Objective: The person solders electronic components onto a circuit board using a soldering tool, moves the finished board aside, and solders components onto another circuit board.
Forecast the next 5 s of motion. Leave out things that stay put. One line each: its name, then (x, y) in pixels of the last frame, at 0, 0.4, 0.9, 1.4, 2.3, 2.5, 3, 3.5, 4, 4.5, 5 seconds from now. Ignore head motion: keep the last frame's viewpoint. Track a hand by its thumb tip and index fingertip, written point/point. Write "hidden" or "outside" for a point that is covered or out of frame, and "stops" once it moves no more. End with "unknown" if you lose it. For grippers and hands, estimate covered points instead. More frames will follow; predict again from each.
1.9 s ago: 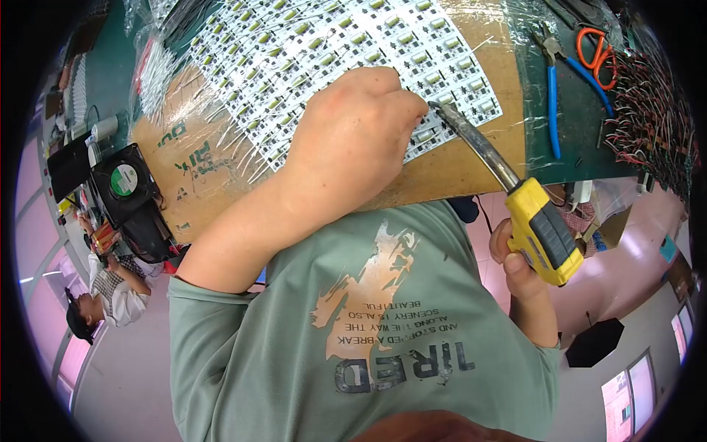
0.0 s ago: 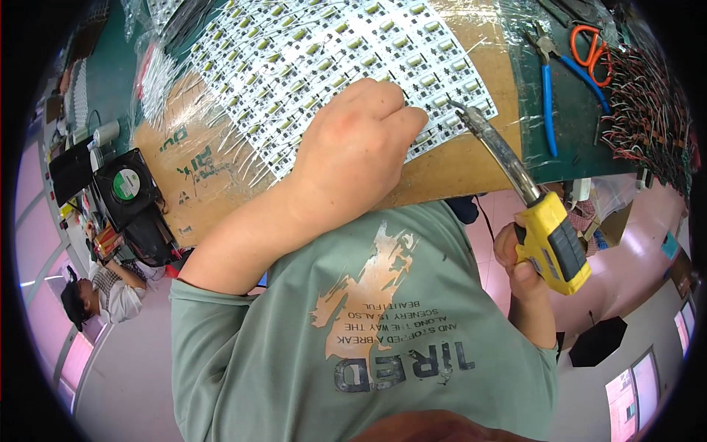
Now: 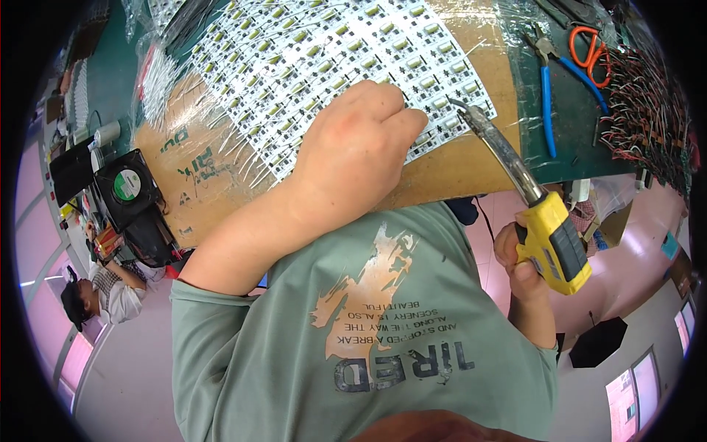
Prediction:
yellow soldering gun: (547, 224) (579, 169) (564, 117) (567, 110) (568, 116) (567, 116) (567, 118) (533, 54) (526, 77) (546, 176) (535, 209)
small bunch of white wires: hidden hidden hidden hidden outside outside outside (448, 135) (439, 131) (394, 103) hidden
left hand: (404, 132)/(415, 123) (375, 73)/(370, 62) outside outside outside outside outside (431, 142)/(428, 135) (411, 130)/(425, 118) (369, 104)/(384, 90) (383, 122)/(402, 107)
right hand: (515, 275)/(512, 217) (543, 226)/(536, 153) (539, 178)/(521, 112) (540, 169)/(520, 106) (539, 172)/(519, 109) (536, 173)/(517, 109) (532, 176)/(517, 112) (489, 145)/(487, 127) (457, 173)/(478, 159) (483, 267)/(503, 158) (503, 255)/(502, 239)

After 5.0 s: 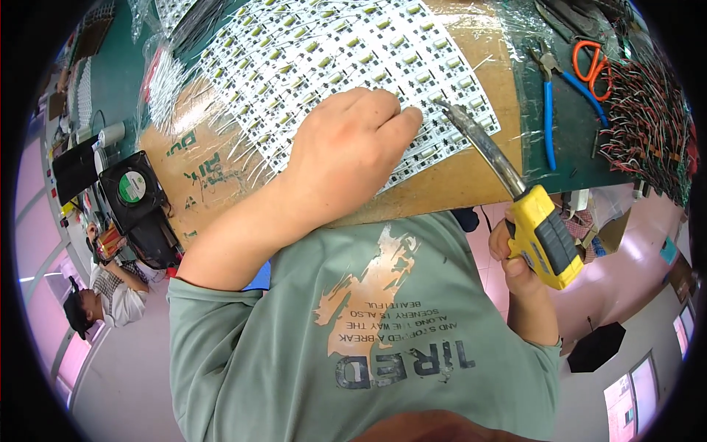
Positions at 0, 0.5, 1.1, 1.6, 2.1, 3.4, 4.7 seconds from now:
yellow soldering gun: (536, 218) (529, 211) (528, 208) (542, 213) (533, 212) (542, 204) (520, 187)
right hand: (505, 262)/(503, 246) (497, 258)/(497, 216) (497, 250)/(498, 234) (514, 268)/(506, 202) (498, 264)/(504, 237) (511, 251)/(507, 221) (492, 235)/(490, 202)

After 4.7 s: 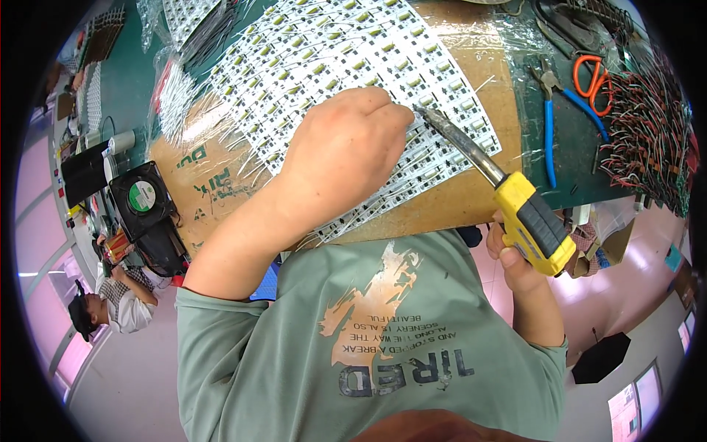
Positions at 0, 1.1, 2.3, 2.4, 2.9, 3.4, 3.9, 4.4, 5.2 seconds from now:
yellow soldering gun: (523, 204) (530, 208) (539, 198) (543, 196) (523, 205) (521, 197) (633, 155) (555, 170) (524, 184)
right hand: (494, 252)/(494, 219) (502, 263)/(493, 228) (508, 256)/(507, 197) (513, 262)/(510, 206) (492, 260)/(498, 243) (493, 252)/(495, 232) (575, 173)/(574, 113) (519, 254)/(515, 161) (503, 244)/(499, 193)

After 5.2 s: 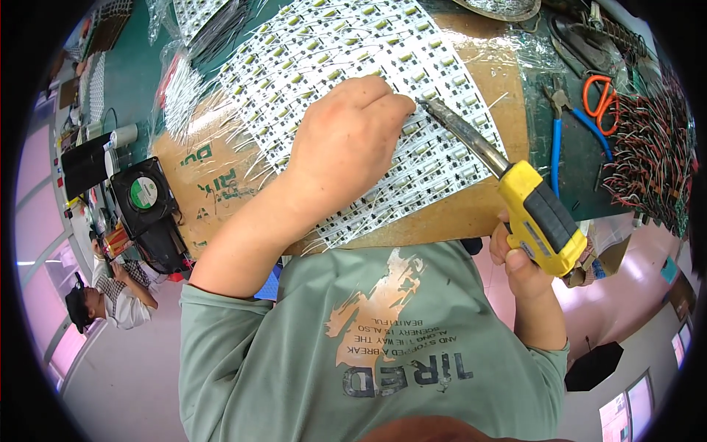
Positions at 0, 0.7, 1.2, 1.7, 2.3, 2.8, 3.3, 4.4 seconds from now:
yellow soldering gun: (528, 199) (528, 197) (524, 195) (534, 195) (527, 188) (522, 187) (541, 191) (610, 187)
left hand: (397, 117)/(405, 109) (396, 116)/(404, 108) (396, 116)/(404, 108) (395, 117)/(403, 109) (395, 106)/(400, 99) (395, 106)/(399, 101) (395, 106)/(397, 100) (490, 60)/(493, 49)
right hand: (505, 258)/(503, 206) (502, 255)/(502, 204) (497, 254)/(505, 200) (503, 252)/(502, 213) (499, 248)/(501, 195) (498, 246)/(500, 202) (508, 248)/(504, 204) (580, 224)/(569, 162)

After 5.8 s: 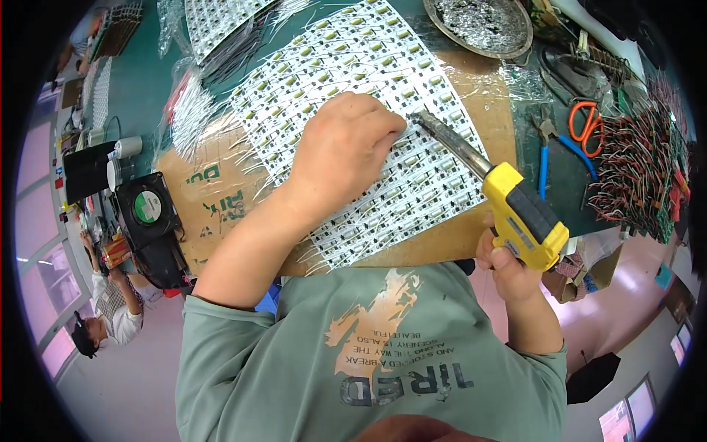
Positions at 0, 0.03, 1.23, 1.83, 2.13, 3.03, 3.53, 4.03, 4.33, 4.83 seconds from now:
yellow soldering gun: (513, 199) (513, 199) (537, 200) (568, 173) (568, 171) (571, 172) (572, 171) (566, 178) (519, 197) (516, 212)
small bunch of white wires: hidden hidden hidden hidden hidden outside (329, 22) (381, 68) (402, 119) (406, 117)
left hand: (392, 132)/(397, 126) (392, 132)/(398, 126) (391, 135)/(397, 129) (289, 0)/outside (292, 7)/(289, 5) outside (265, 39)/(267, 36) (356, 74)/(363, 64) (381, 127)/(388, 120) (382, 129)/(386, 123)
right hand: (488, 254)/(487, 212) (489, 254)/(487, 213) (512, 256)/(504, 202) (536, 220)/(532, 165) (535, 219)/(531, 164) (538, 217)/(532, 162) (540, 216)/(532, 162) (535, 226)/(529, 169) (487, 267)/(487, 220) (482, 264)/(486, 255)

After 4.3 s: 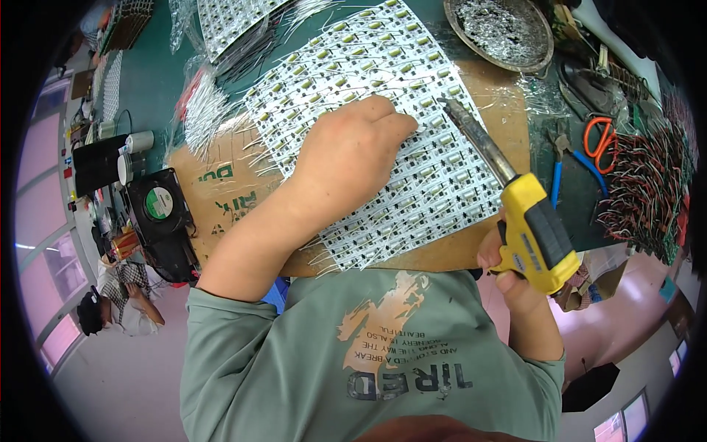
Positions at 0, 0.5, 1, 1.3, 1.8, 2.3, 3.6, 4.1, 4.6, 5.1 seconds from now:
yellow soldering gun: (530, 212) (526, 224) (525, 223) (525, 223) (530, 222) (525, 209) (527, 206) (524, 200) (516, 198) (515, 196)
small bunch of white wires: (420, 128) (424, 126) (421, 127) (421, 123) (420, 116) (419, 110) hidden hidden hidden hidden
right hand: (494, 278)/(498, 232) (490, 273)/(494, 265) (492, 269)/(495, 268) (488, 268)/(491, 264) (496, 268)/(498, 265) (488, 264)/(495, 226) (492, 261)/(498, 207) (491, 255)/(495, 205) (484, 254)/(491, 214) (481, 250)/(488, 214)

